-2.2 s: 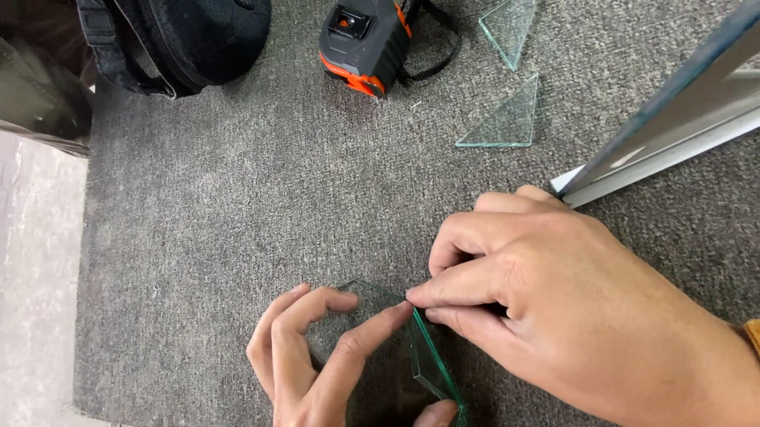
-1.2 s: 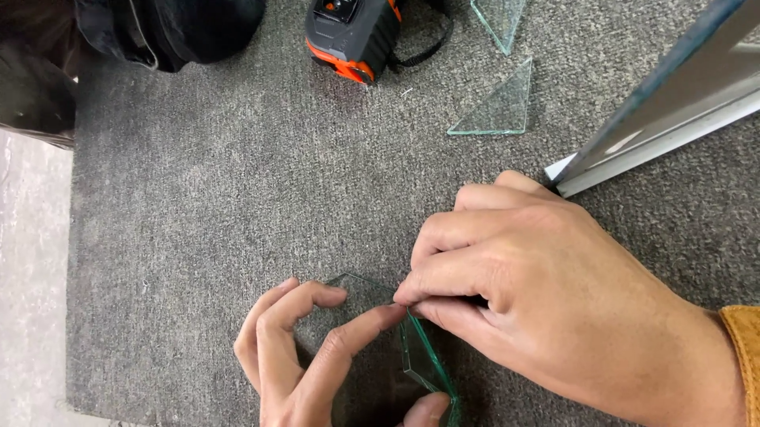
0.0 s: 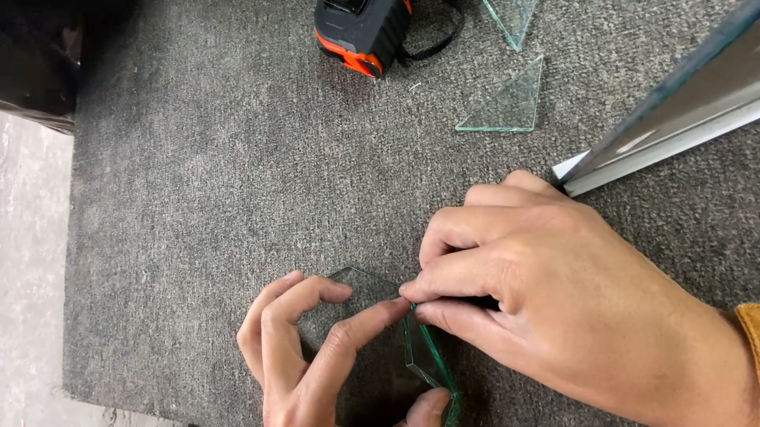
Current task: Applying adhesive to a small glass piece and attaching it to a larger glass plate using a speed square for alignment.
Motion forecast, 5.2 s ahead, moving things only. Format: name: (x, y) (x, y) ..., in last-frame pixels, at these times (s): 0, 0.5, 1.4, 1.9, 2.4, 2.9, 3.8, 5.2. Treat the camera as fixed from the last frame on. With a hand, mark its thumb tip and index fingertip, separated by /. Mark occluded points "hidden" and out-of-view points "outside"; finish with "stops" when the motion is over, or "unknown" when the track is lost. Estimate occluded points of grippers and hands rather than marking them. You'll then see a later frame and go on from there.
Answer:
left hand: (454, 382)/(399, 302) (453, 382)/(399, 303) (458, 381)/(400, 310) (451, 389)/(398, 312) (454, 389)/(401, 316) (462, 382)/(405, 313) (454, 390)/(399, 321) (432, 400)/(390, 334)
right hand: (415, 313)/(405, 306) (440, 344)/(418, 310) (452, 391)/(427, 306) (433, 321)/(402, 295) (431, 303)/(400, 296) (408, 299)/(407, 310) (405, 301)/(397, 309) (515, 385)/(469, 304)

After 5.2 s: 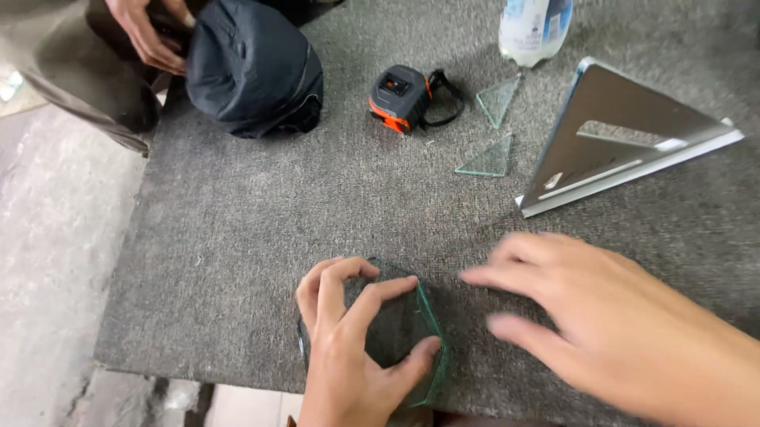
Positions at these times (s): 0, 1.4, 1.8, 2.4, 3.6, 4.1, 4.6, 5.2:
left hand: (435, 338)/(411, 285) (435, 364)/(402, 306) (428, 357)/(403, 296) (433, 336)/(408, 290) (426, 337)/(405, 288) (425, 338)/(403, 286) (425, 341)/(402, 285) (428, 333)/(402, 290)
right hand: (492, 329)/(462, 279) (546, 299)/(533, 258) (542, 264)/(540, 225) (525, 333)/(518, 285) (476, 329)/(467, 290) (405, 318)/(406, 309) stops

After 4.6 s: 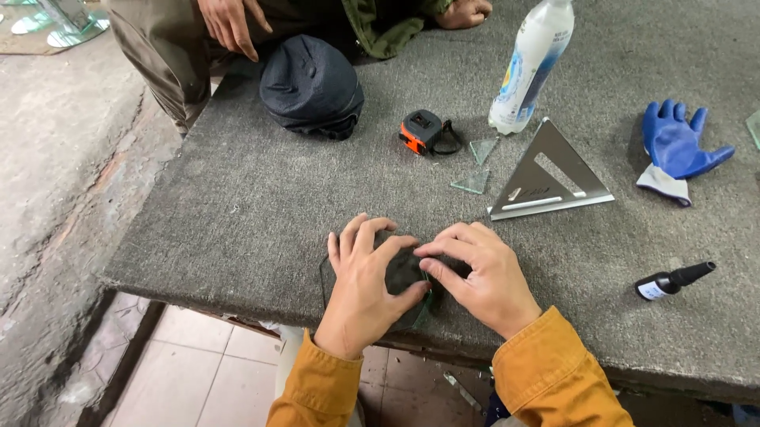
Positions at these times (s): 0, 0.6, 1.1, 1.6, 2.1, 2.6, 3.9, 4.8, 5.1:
left hand: (424, 288)/(414, 247) (426, 283)/(414, 250) (424, 284)/(416, 251) (428, 278)/(422, 245) (426, 282)/(422, 245) (427, 282)/(425, 245) (357, 273)/(346, 240) outside outside
right hand: (421, 259)/(418, 256) (422, 260)/(419, 254) (437, 254)/(428, 237) (461, 231)/(453, 227) (450, 246)/(440, 240) (450, 248)/(439, 240) (444, 244)/(435, 242) (449, 257)/(437, 244) (454, 261)/(439, 252)

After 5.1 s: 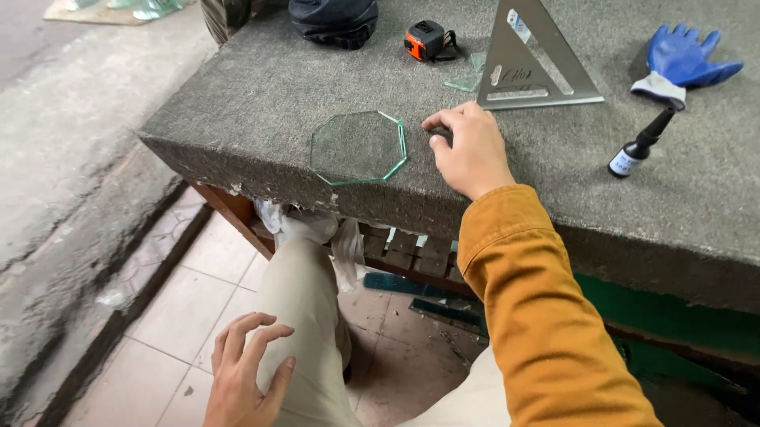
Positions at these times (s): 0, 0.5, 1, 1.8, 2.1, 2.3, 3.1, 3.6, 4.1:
left hand: (286, 362)/(290, 335) (309, 346)/(315, 330) (273, 172)/(265, 147) (384, 132)/(391, 127) (386, 147)/(396, 139) (394, 155)/(380, 148) (398, 150)/(380, 145) (399, 148)/(381, 139) (391, 105)/(394, 112)
right hand: (436, 136)/(425, 130) (438, 132)/(435, 139) (432, 121)/(435, 129) (431, 174)/(428, 146) (415, 151)/(447, 149) (417, 154)/(449, 150) (420, 158)/(449, 153) (419, 156)/(450, 150) (432, 163)/(423, 141)

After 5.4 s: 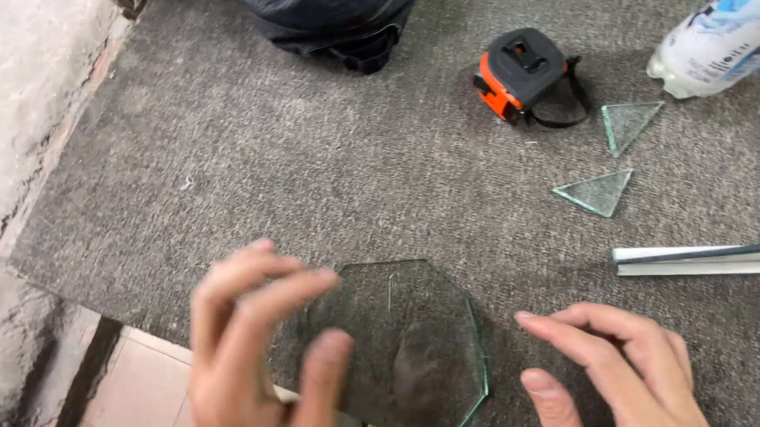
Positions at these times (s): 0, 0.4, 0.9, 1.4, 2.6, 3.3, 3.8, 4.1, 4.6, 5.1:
small triangular glass piece: (598, 192) (598, 192) (598, 192) (598, 192) (598, 192) (598, 192) (603, 190) (515, 258) (358, 378) outside
left hand: (337, 328)/(324, 277) (208, 290)/(213, 241) (200, 294)/(211, 245) (226, 370)/(210, 323) outside (553, 271)/(551, 231) (592, 228)/(589, 178) (528, 181)/(544, 149) (183, 290)/(199, 214) outside
right hand: (529, 361)/(528, 318) (515, 369)/(520, 339) (499, 360)/(500, 334) (537, 368)/(521, 341) outside outside/(677, 426) outside outside outside outside

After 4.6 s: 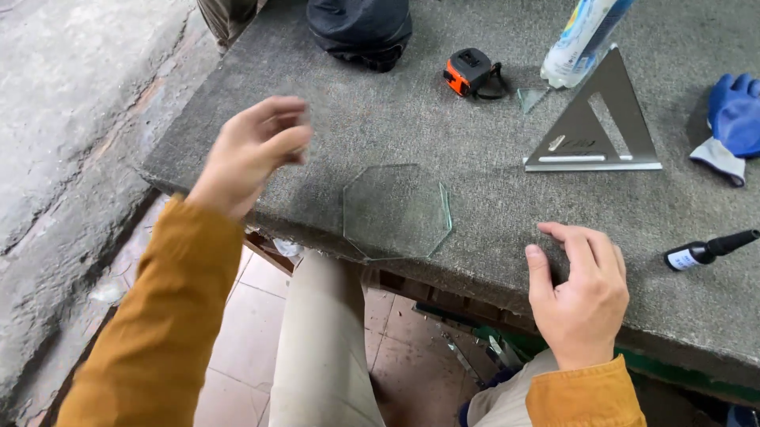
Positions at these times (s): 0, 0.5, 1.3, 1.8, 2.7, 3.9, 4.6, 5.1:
metal speed square: (600, 128) (600, 128) (575, 129) (524, 176) (498, 168) (488, 166) stops
small triangular glass piece: (382, 231) (271, 305) (299, 377) (294, 377) (290, 374) (308, 377) (299, 156) hidden
left hand: (310, 133)/(311, 110) (266, 312)/(271, 272) (292, 393)/(304, 354) (284, 393)/(298, 351) (279, 390)/(293, 350) (306, 395)/(313, 349) (309, 170)/(298, 140) (397, 205)/(399, 166)
right hand: (536, 243)/(543, 231) (524, 255)/(531, 246) (596, 139)/(591, 138) (544, 201)/(556, 194) (523, 198)/(545, 200) (513, 197)/(537, 200) stops

